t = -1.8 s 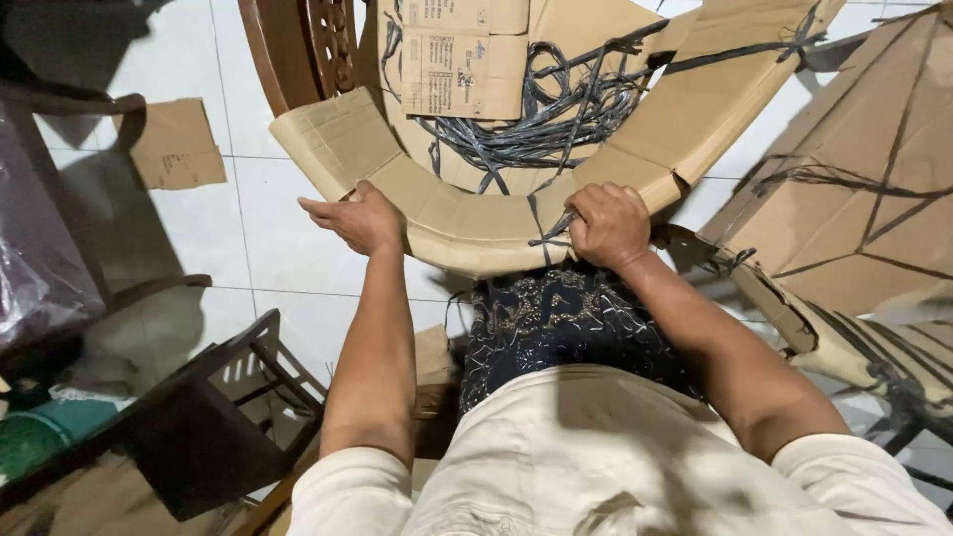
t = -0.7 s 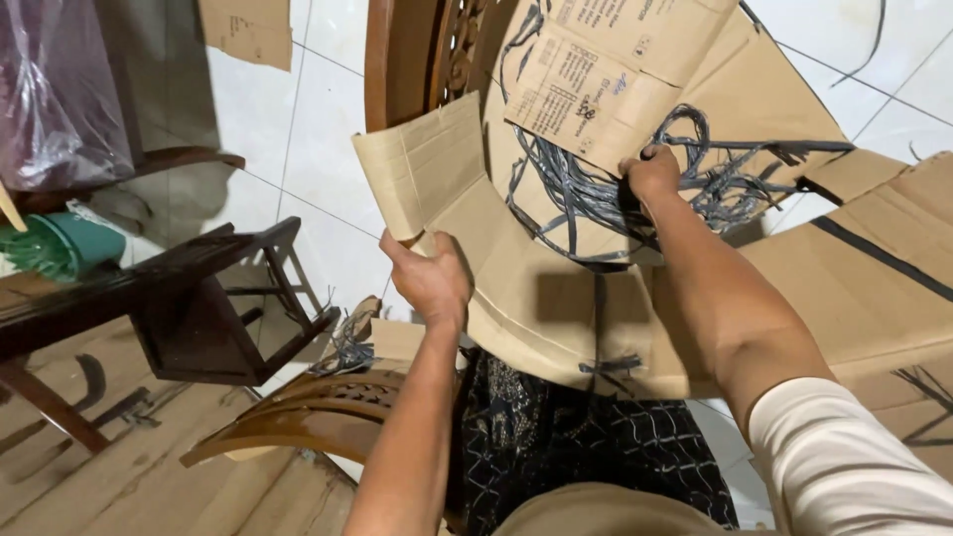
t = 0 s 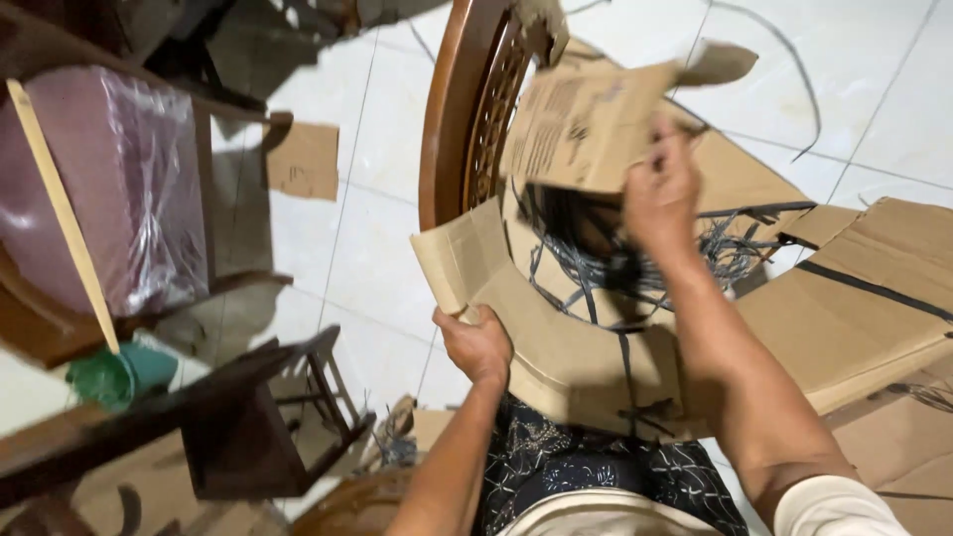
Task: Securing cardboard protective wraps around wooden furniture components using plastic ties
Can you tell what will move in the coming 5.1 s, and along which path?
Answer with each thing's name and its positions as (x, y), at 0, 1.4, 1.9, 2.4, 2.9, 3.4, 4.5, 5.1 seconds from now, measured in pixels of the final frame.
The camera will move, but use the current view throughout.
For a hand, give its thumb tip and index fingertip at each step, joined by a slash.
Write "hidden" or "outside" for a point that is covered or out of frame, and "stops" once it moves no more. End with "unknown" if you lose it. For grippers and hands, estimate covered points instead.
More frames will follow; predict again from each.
printed brown cardboard piece: (593, 127) (441, 132) (432, 114) (455, 92) (450, 28) (487, 54) (481, 76) (474, 89)
left hand: (483, 311)/(449, 307) (419, 118)/(425, 125) (419, 119)/(409, 72) (436, 91)/(434, 42) (423, 16)/outside (487, 33)/outside (484, 21)/outside (490, 16)/(463, 5)
right hand: (644, 168)/(645, 137) (403, 258)/(418, 260) (390, 206)/(424, 170) (400, 196)/(437, 161) (393, 94)/(446, 54) (413, 113)/(458, 86) (520, 60)/(519, 83) (516, 101)/(511, 101)

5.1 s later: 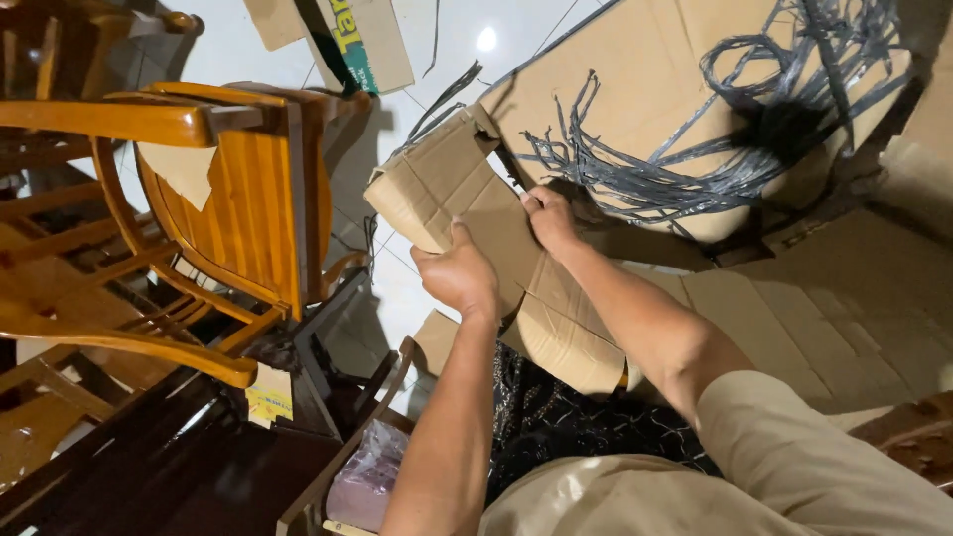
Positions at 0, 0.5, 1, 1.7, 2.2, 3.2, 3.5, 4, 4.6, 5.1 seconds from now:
black plastic tie strand: hidden hidden hidden (631, 159) (637, 125) (491, 238) (499, 233) (517, 212) (472, 235) (469, 228)
left hand: (460, 224)/(437, 240) (458, 225)/(424, 241) (467, 243)/(402, 245) (471, 246)/(409, 251) (473, 246)/(410, 250) (454, 238)/(405, 247) (453, 238)/(401, 242) (449, 242)/(404, 244) (449, 249)/(408, 247) (447, 253)/(403, 247)
right hand: (523, 196)/(519, 199) (507, 199)/(510, 187) (513, 199)/(512, 188) (595, 163)/(604, 141) (626, 125)/(632, 120) (512, 239)/(510, 226) (542, 178)/(548, 191) (605, 97)/(603, 57) (509, 174)/(507, 167) (531, 226)/(525, 230)

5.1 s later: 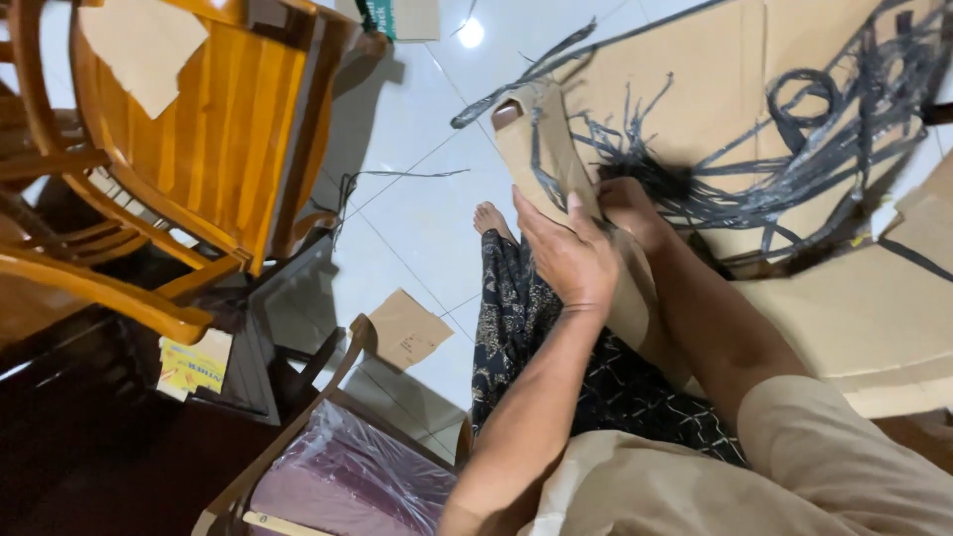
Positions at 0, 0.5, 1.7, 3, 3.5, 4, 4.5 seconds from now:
printed brown cardboard piece: (578, 194) (583, 236) (583, 236) (605, 254) (602, 257) (609, 248) (599, 262)
black plastic tie strand: (554, 186) (594, 211) (621, 306) (643, 307) (707, 302) (742, 318) (749, 312)
left hand: (572, 199)/(512, 185) (508, 224)/(497, 206) (565, 291)/(566, 303) (579, 239)/(593, 245) (585, 243)/(584, 234) (582, 213)/(612, 218) (577, 194)/(591, 192)
right hand: (593, 202)/(584, 205) (604, 187)/(609, 217) (617, 271)/(597, 243) (632, 303)/(630, 285) (634, 293)/(635, 285) (635, 294)/(637, 282) (625, 295)/(626, 283)

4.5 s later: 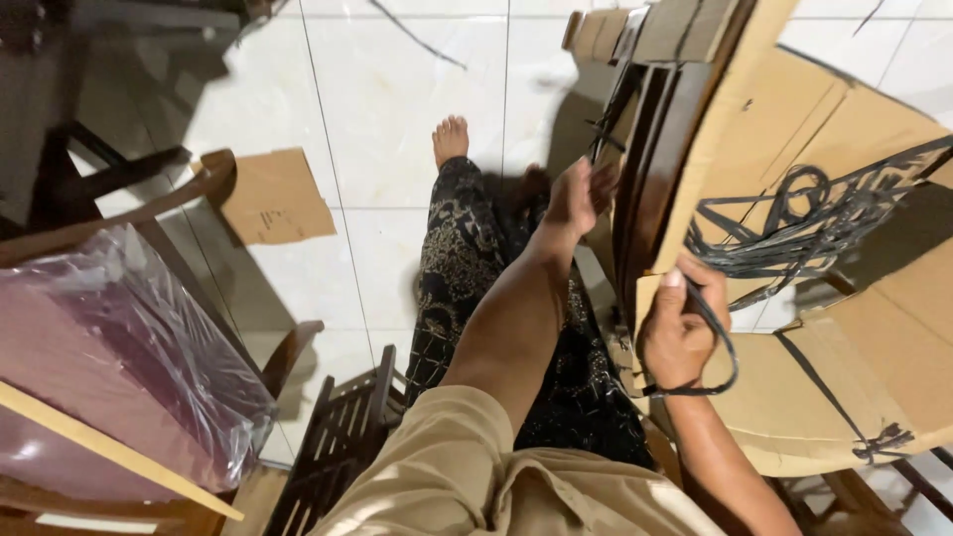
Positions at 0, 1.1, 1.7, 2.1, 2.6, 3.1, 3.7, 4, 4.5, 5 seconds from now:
printed brown cardboard piece: (681, 223) (685, 218) (728, 233) (722, 220) (750, 244) stops
black plastic tie strand: (724, 345) (657, 218) (682, 246) (682, 230) (646, 259) (626, 230) (666, 246) (649, 241) (642, 280) (655, 231)
left hand: (590, 155)/(599, 163) (586, 185)/(605, 188) (599, 209)/(607, 242) (622, 209)/(624, 240) (651, 234)/(638, 275) (601, 253)/(651, 194) (615, 222)/(627, 230) (624, 223)/(623, 246) (682, 262)/(668, 288) (647, 249)/(672, 225)
right hand: (677, 273)/(679, 263) (702, 261)/(675, 252) (707, 255)/(681, 250) (673, 242)/(666, 231) (634, 258)/(622, 228) (614, 246)/(633, 268) (729, 249)/(692, 257) (677, 261)/(655, 235) (618, 274)/(628, 275) (651, 254)/(650, 262)

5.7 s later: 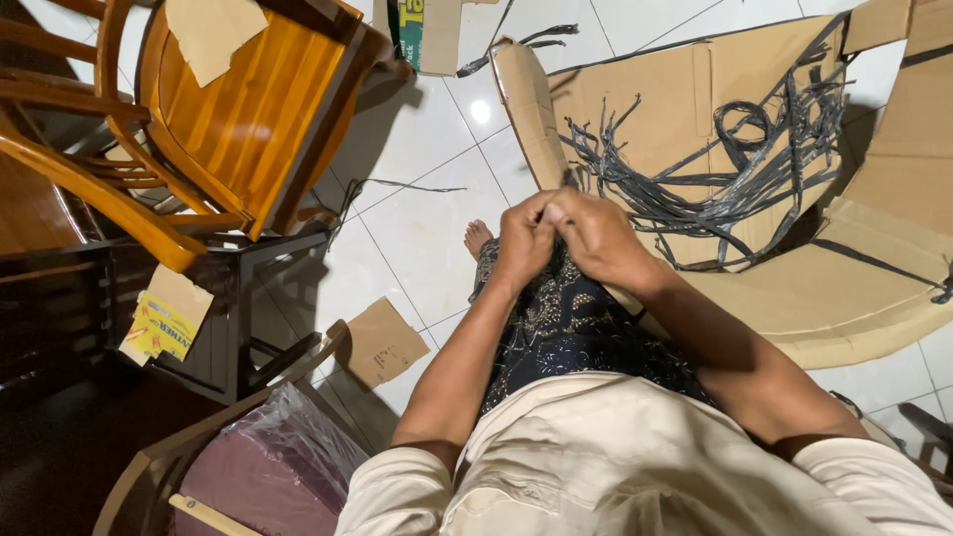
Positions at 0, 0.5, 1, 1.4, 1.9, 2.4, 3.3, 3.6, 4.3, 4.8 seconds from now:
left hand: (566, 202)/(576, 208) (567, 217)/(567, 233) (560, 193)/(564, 215) (555, 191)/(566, 213) (546, 183)/(550, 204) (528, 175)/(542, 190) (545, 234)/(537, 256) (533, 237)/(534, 252) (555, 187)/(560, 168) (546, 195)/(535, 182)
right hand: (548, 219)/(546, 216) (536, 192)/(533, 191) (579, 197)/(585, 200) (558, 218)/(559, 180) (563, 199)/(550, 186) (562, 214)/(555, 212) (557, 207)/(561, 208) (572, 194)/(578, 197) (590, 201)/(592, 212) (584, 193)/(586, 202)

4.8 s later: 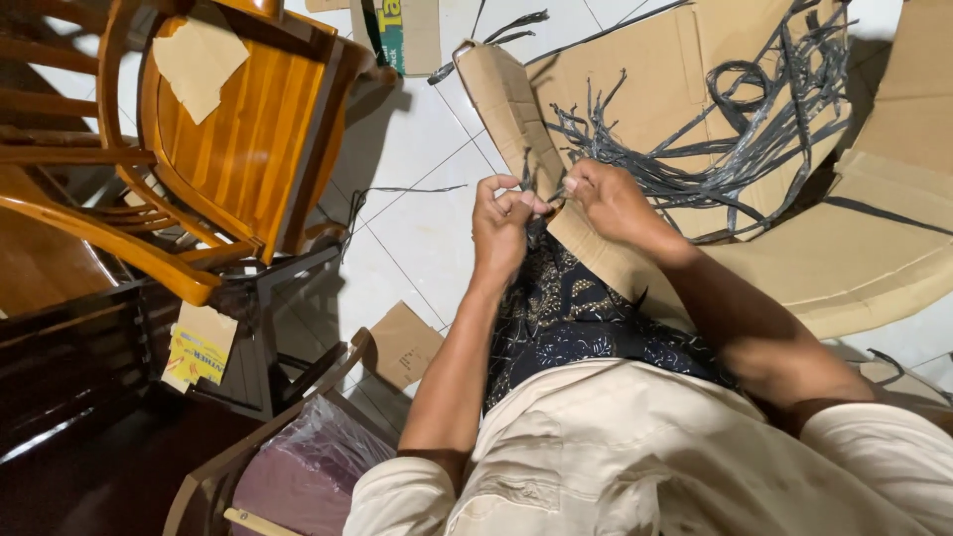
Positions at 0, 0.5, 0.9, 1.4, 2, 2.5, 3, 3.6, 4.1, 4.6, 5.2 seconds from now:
left hand: (526, 193)/(513, 181) (538, 188)/(531, 175) (555, 201)/(561, 196) (553, 185)/(554, 208) (555, 192)/(552, 198) (535, 181)/(535, 189) (539, 194)/(531, 187) (545, 188)/(544, 190) (545, 194)/(543, 192) (533, 192)/(536, 197) (483, 190)/(476, 185)
right hand: (567, 185)/(570, 193) (572, 185)/(570, 193) (562, 189)/(566, 192) (568, 185)/(568, 187) (571, 193)/(571, 200) (584, 189)/(581, 193) (578, 211)/(578, 218) (560, 168)/(538, 164) (546, 184)/(537, 185) (552, 190)/(554, 183) (569, 195)/(574, 151)

